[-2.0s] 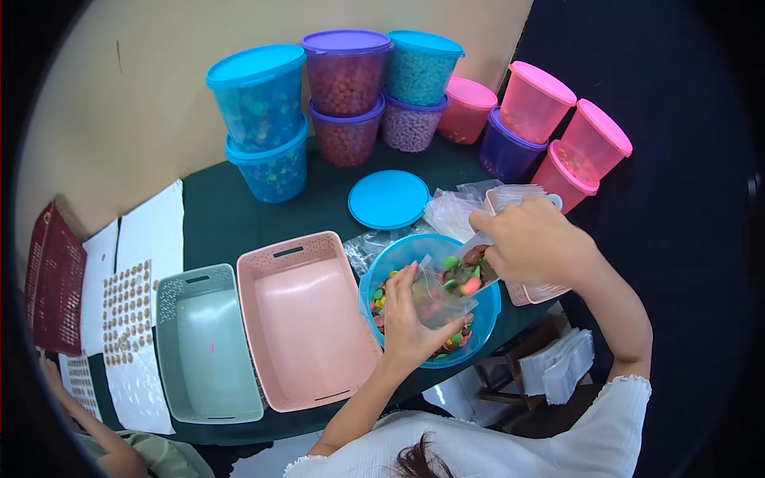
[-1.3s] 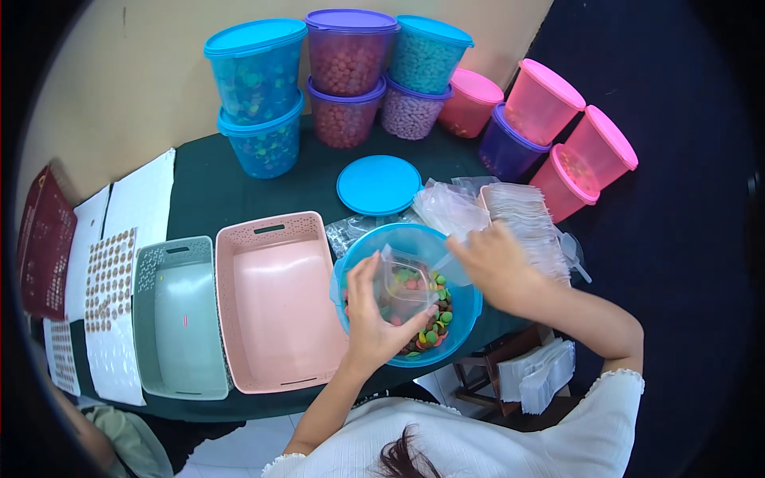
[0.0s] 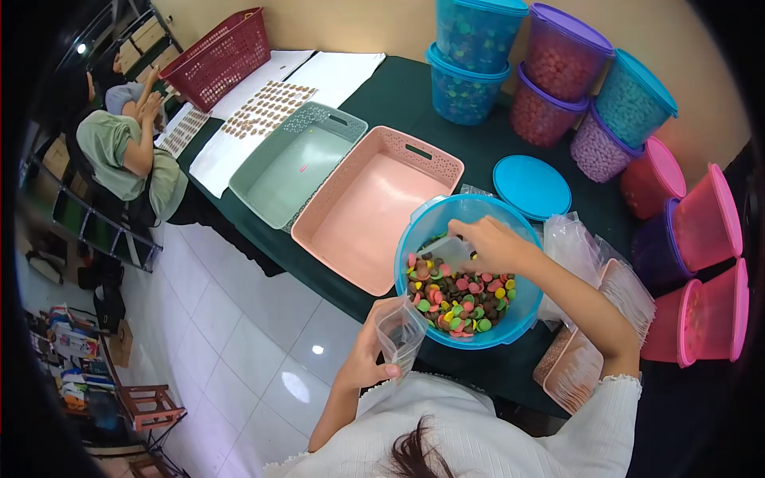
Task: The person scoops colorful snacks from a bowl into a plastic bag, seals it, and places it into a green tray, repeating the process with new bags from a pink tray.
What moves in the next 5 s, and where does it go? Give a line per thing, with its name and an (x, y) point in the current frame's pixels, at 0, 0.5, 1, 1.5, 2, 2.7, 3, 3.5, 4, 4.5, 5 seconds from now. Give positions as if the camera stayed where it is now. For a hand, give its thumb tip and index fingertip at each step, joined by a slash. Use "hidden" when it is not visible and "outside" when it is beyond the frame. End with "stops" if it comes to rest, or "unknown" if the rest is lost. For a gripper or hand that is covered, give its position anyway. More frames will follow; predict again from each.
clear plastic scoop: (447, 251) (471, 290) (495, 252) (442, 258) (498, 315) (495, 261) (487, 265) (477, 269) stops
clear plastic zip bag: (400, 337) (389, 330) (413, 275) (393, 276) (400, 299) (412, 294) (419, 290) (421, 292) (434, 332) (370, 350) (253, 349)
left hand: (399, 374)/(402, 298) (389, 369)/(391, 293) (408, 309)/(400, 238) (372, 301)/(383, 236) (372, 311)/(397, 255) (402, 330)/(399, 259) (423, 333)/(404, 262) (432, 337)/(396, 274) (424, 358)/(405, 304) (308, 356)/(317, 345) (198, 361)/(193, 347)
right hand: (469, 266)/(457, 234) (485, 317)/(469, 278) (502, 284)/(505, 221) (442, 287)/(436, 222) (490, 336)/(501, 303) (493, 299)/(493, 240) (503, 310)/(488, 251) (497, 288)/(519, 235) (458, 332)/(446, 320) (347, 356)/(337, 346) (200, 351)/(198, 346)

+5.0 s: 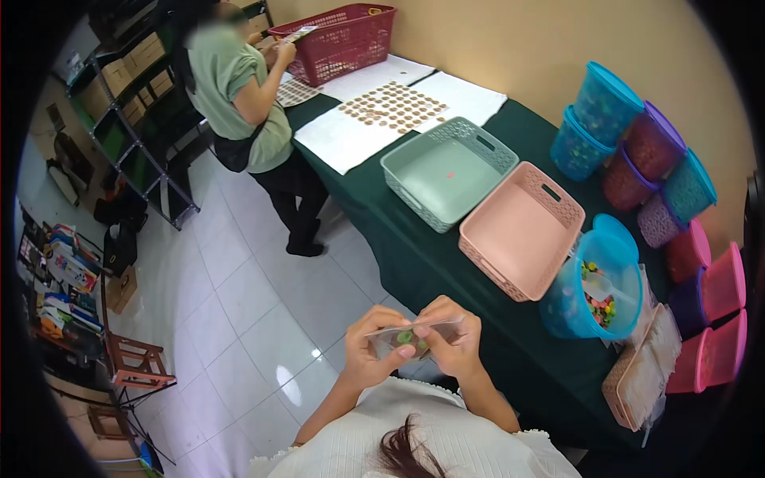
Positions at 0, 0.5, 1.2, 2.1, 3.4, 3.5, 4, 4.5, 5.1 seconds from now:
clear plastic zip bag: (411, 339) (373, 313) (396, 212) (434, 162) stops
left hand: (412, 345)/(406, 326) (351, 286)/(353, 284) (375, 162)/(387, 169) (405, 123)/(414, 126) (535, 377)/(521, 379) (547, 380)/(533, 383) (625, 381)/(614, 386) (654, 363)/(666, 335) (649, 360)/(656, 356)
right hand: (415, 332)/(417, 324) (363, 285)/(361, 276) (413, 153)/(401, 159) (457, 168)/(473, 165) (491, 446)/(497, 444) (502, 444)/(507, 443) (590, 443)/(594, 440) (634, 420)/(635, 417) (664, 360)/(671, 353)

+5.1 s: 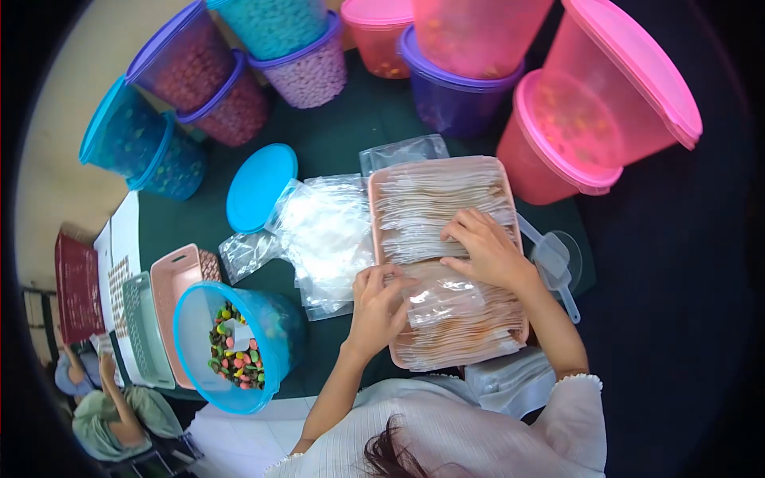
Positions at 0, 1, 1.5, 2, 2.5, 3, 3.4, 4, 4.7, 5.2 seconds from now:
clear plastic zip bag: (440, 294) (291, 460) (211, 458) (217, 459) (179, 409) (161, 382) (176, 382) (181, 389) (184, 415) (199, 433)
left hand: (406, 301)/(414, 283) (281, 466)/(265, 451) outside outside (210, 465)/(202, 465) (157, 365)/(147, 349) (166, 362)/(160, 352) (155, 366)/(165, 368) (218, 439)/(172, 404) (223, 454)/(182, 410)
right hand: (448, 260)/(451, 238) (298, 457)/(289, 455) outside outside (207, 430)/(193, 425) (181, 409)/(176, 400) (188, 413)/(182, 403) (199, 411)/(199, 402) (203, 418)/(186, 398) (236, 341)/(245, 325)

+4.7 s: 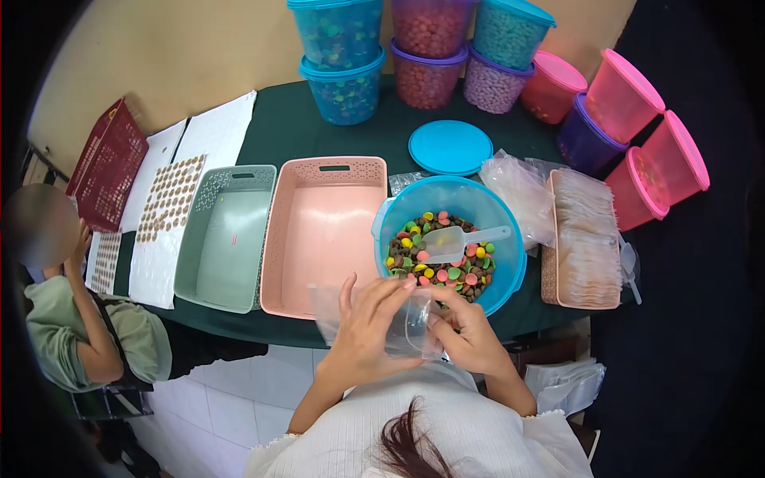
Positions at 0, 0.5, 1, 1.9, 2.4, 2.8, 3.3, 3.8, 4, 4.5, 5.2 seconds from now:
clear plastic scoop: (448, 244) (437, 250) (416, 232) (452, 281) (467, 219) (501, 175) (466, 212) (506, 204) (528, 204) (454, 216) (436, 256)
clear plastic zip bag: (380, 320) (401, 350) (397, 332) (391, 326) (335, 306) (452, 244) (457, 241) (463, 246) (446, 241) (376, 310) (412, 327)
left hand: (423, 361)/(409, 286) (424, 386)/(401, 305) (417, 378)/(397, 294) (403, 372)/(396, 290) (250, 385)/(240, 235) (480, 267)/(420, 207) (486, 264)/(444, 206) (481, 271)/(444, 209) (468, 255)/(427, 202) (370, 367)/(325, 242) (434, 358)/(380, 280)
right hand: (432, 320)/(416, 288) (458, 247)/(463, 237) (429, 214)/(428, 208) (466, 273)/(462, 271) (498, 203)/(487, 205) (530, 160)/(521, 165) (477, 211)/(482, 201) (533, 190)/(529, 176) (544, 195)/(542, 178) (475, 220)/(469, 203) (456, 251)/(439, 241)

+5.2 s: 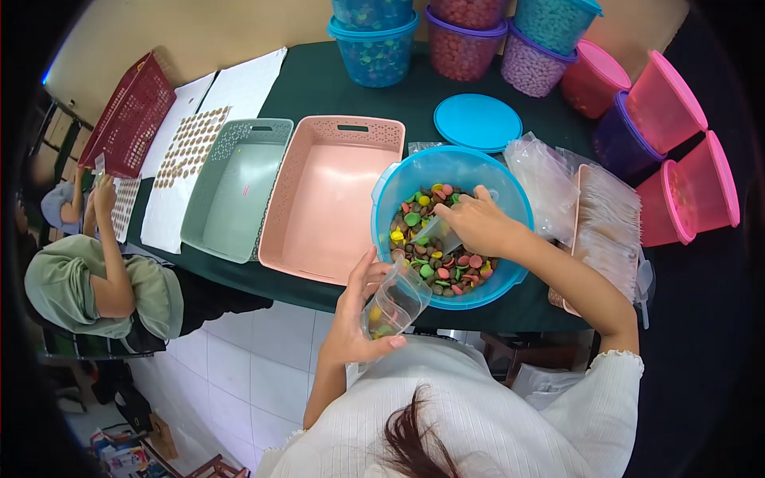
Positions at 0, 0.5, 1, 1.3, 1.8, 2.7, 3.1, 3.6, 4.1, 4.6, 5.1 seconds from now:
clear plastic scoop: (441, 232) (440, 257) (452, 226) (448, 231) (445, 227) (454, 233) (449, 253) (439, 222) (439, 256) (440, 227) (428, 231)
clear plastic zip bag: (393, 302) (394, 302) (372, 286) (383, 280) (397, 279) (380, 281) (363, 283) (372, 277) (375, 284) (367, 281) (384, 276)
left hand: (408, 341)/(370, 247) (403, 340)/(379, 248) (392, 323)/(364, 244) (407, 312)/(381, 235) (415, 308)/(396, 238) (382, 302)/(383, 231) (335, 282)/(377, 227) (357, 291)/(377, 226) (378, 308)/(378, 234) (395, 313)/(358, 236) (410, 307)/(370, 232)
right hand: (463, 230)/(447, 216) (458, 253)/(452, 243) (469, 224)/(464, 225) (480, 212)/(478, 207) (472, 236)/(476, 218) (480, 233)/(471, 216) (469, 244)/(461, 237) (463, 217)/(456, 199) (459, 250)/(453, 238) (466, 220)/(467, 218) (468, 236)/(467, 223)

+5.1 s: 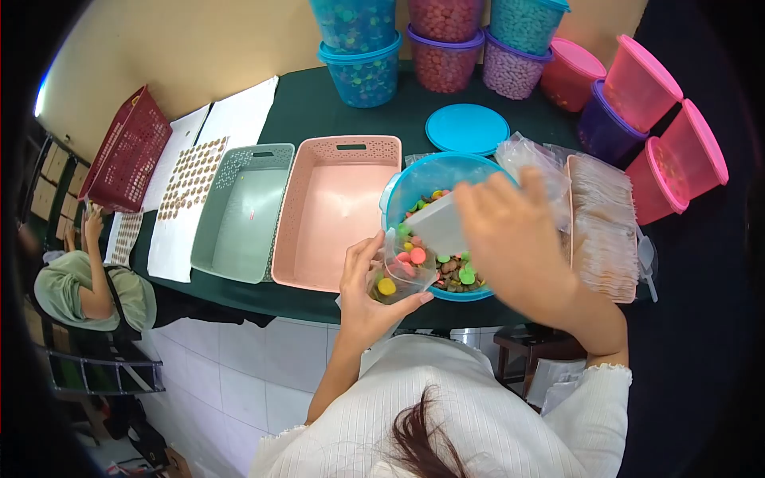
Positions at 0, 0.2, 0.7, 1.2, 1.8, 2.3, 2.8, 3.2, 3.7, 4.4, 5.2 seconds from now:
clear plastic scoop: (436, 223) (463, 222) (457, 229) stops
clear plastic zip bag: (400, 271) (403, 269) (388, 295) (333, 381) (282, 430) (222, 367) (198, 318) (189, 283) (234, 209) (241, 233) (241, 233)
left hand: (427, 299)/(384, 232) (432, 296)/(383, 234) (423, 322)/(343, 286) (332, 434)/(284, 394) (246, 451)/(243, 445) (185, 373)/(183, 373) (154, 317)/(158, 313) (147, 274)/(153, 269) (162, 240)/(167, 233) (225, 308)/(223, 311) (486, 383)/(473, 386)
right hand: (473, 220)/(471, 208) (492, 214)/(491, 203) (425, 293)/(424, 289) (324, 424)/(299, 382) (252, 445)/(247, 440) (184, 368)/(183, 366) (166, 300)/(164, 302) (159, 254)/(162, 259) (217, 192)/(223, 188) (306, 375)/(319, 366) (449, 409)/(462, 400)

